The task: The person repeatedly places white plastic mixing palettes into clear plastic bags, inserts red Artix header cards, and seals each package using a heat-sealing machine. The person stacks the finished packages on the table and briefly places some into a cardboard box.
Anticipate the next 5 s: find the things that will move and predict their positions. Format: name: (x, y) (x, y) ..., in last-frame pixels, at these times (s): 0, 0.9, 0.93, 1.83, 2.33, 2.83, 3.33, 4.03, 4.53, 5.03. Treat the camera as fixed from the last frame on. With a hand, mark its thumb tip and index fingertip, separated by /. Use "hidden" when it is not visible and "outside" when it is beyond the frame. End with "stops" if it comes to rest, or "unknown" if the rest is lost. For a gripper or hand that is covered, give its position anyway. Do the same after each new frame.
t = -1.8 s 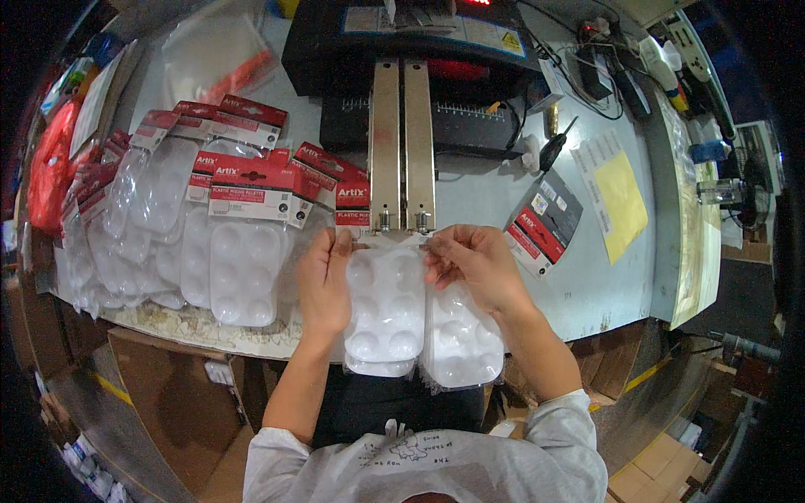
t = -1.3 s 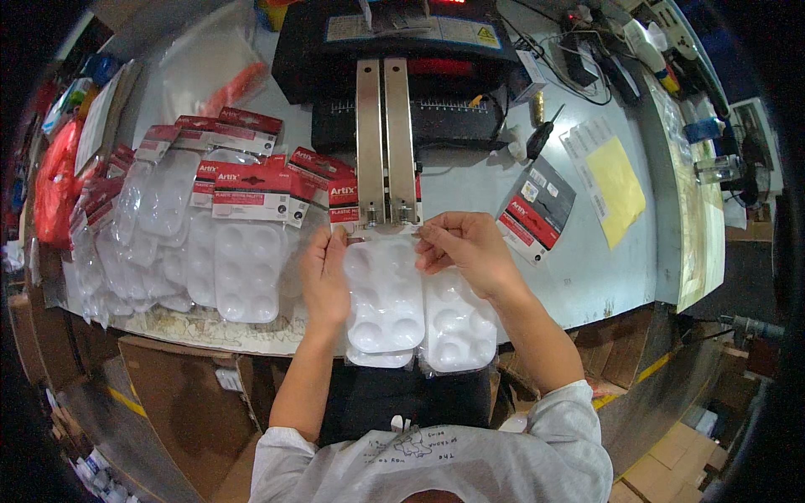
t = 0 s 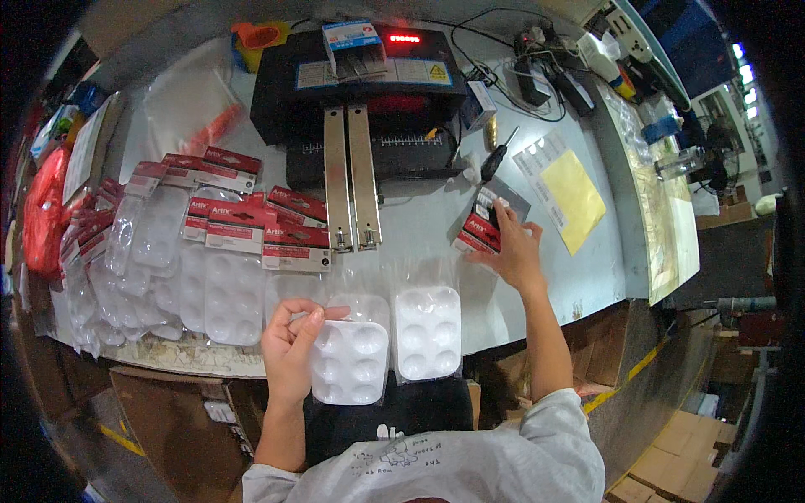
bagged white mixing palette: (348, 361) (367, 366) (367, 367) (354, 310) (245, 314) stops
bagged white mixing palette: (362, 308) (362, 308) (362, 308) (362, 308) (362, 308) (356, 342) (338, 354) (364, 368) (351, 352) (355, 362)
red Artix header card: (482, 235) (383, 305) (384, 304) (337, 230) (245, 249) stops
red Artix header card: hidden (461, 238) (461, 238) (461, 238) (461, 238) (470, 231) (486, 238) (372, 300) (352, 283) (349, 292)
left hand: (318, 313)/(317, 308) (355, 332)/(359, 338) (351, 331)/(356, 337) (313, 260)/(319, 272) (221, 272)/(200, 265) (327, 300)/(320, 300) (311, 312)/(318, 308) (353, 331)/(359, 335) (315, 315)/(325, 316) (316, 319)/(326, 328)
right hand: (469, 257)/(501, 200) (389, 331)/(399, 305) (392, 324)/(401, 300) (395, 249)/(391, 259) (464, 248)/(496, 189) (466, 257)/(493, 201) (494, 235)/(512, 219) (383, 320)/(395, 299) (403, 306)/(408, 308) (404, 313)/(401, 323)

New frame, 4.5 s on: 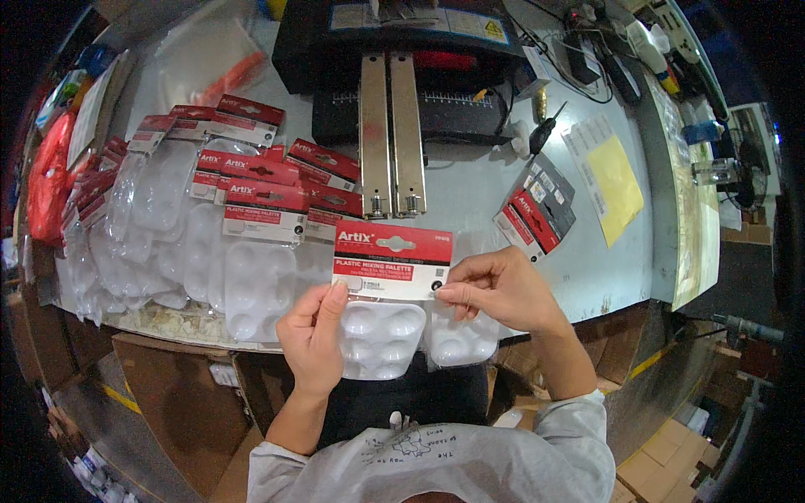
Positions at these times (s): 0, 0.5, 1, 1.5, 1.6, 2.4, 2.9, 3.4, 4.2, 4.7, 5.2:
bagged white mixing palette: (380, 340) (382, 350) (386, 288) (311, 288) stops
bagged white mixing palette: (381, 288) (381, 288) (381, 288) (381, 288) (372, 318) (399, 364) (385, 342) (386, 285) (199, 301) stops
bagged white mixing palette: hidden hidden hidden hidden hidden (376, 284) (376, 284) (376, 284) (376, 284) (381, 318) (387, 348)
red Artix header card: (391, 260) (384, 269) (376, 197) (318, 219) stops
red Artix header card: (527, 226) (527, 226) (527, 226) (527, 226) (528, 218) (426, 292) (388, 262) (375, 199) (205, 222) stops
red Artix header card: hidden hidden hidden hidden hidden (525, 224) (525, 224) (525, 224) (525, 224) (525, 218) (550, 221)
left hand: (338, 290)/(348, 290) (337, 294)/(348, 303) (336, 230)/(343, 239) (397, 282)/(372, 264) (428, 278)/(409, 269) (392, 314)/(393, 315) (338, 292)/(349, 295) (340, 222)/(341, 240) (372, 283)/(348, 265) (356, 279)/(346, 279) (369, 304)/(383, 295)
right hand: (440, 286)/(443, 287) (439, 294)/(434, 304) (428, 220)/(418, 228) (505, 243)/(545, 184) (506, 243)/(542, 189) (425, 311)/(436, 284) (442, 291)/(439, 302) (431, 220)/(422, 228) (504, 245)/(550, 187) (506, 243)/(550, 181) (524, 228)/(541, 198)

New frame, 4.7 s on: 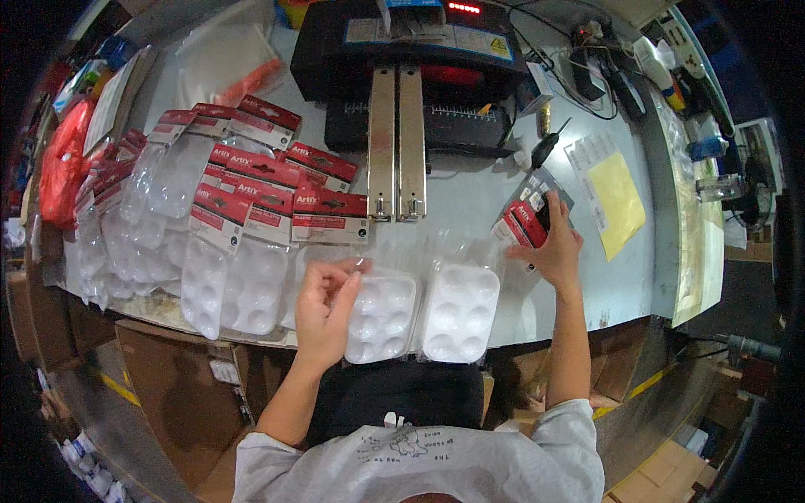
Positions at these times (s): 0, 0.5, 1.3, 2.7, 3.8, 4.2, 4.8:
bagged white mixing palette: (380, 317) (382, 344) (380, 343) (224, 253) stops
bagged white mixing palette: hidden (393, 285) (393, 285) (393, 285) (399, 354) (397, 352) (387, 290)
red Artix header card: (522, 226) (540, 226) (391, 265) (233, 174) stops
red Artix header card: hidden (517, 232) (517, 232) (520, 224) (429, 284) (422, 284) (379, 205)
left hand: (358, 279)/(349, 279) (369, 302)/(383, 295) (346, 295)/(356, 302) (376, 278)/(356, 268) (386, 316)/(392, 312) (375, 307)/(381, 305) (344, 235)/(348, 249)
right hand: (507, 254)/(552, 194) (523, 238)/(541, 210) (440, 290)/(444, 296) (507, 257)/(549, 190) (433, 295)/(439, 273) (433, 289)/(439, 264) (433, 235)/(426, 246)

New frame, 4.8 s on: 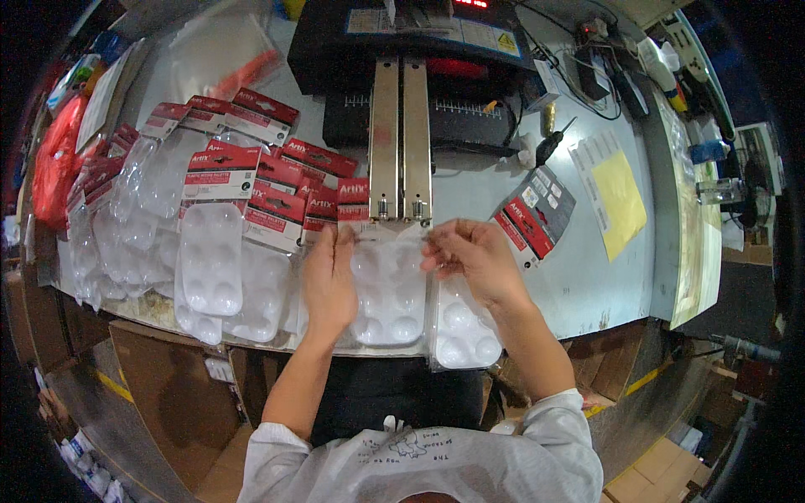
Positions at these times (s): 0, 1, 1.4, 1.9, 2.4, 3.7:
bagged white mixing palette: (387, 293) (193, 249) stops
bagged white mixing palette: hidden (405, 312) (399, 342) (396, 361) (383, 343) (386, 286)
red Artix header card: (380, 205) (202, 165) stops
red Artix header card: (522, 231) (517, 227) (520, 242) (420, 294) (391, 265) (384, 202)
left hand: (343, 236)/(346, 250) (438, 276)/(419, 267) (382, 296)/(379, 285) (386, 313)/(388, 318) (341, 291)/(354, 295) (342, 221)/(347, 238)
right hand: (435, 237)/(428, 248) (501, 251)/(548, 194) (500, 265)/(521, 225) (419, 312)/(430, 288) (443, 301)/(437, 305) (433, 225)/(426, 234)

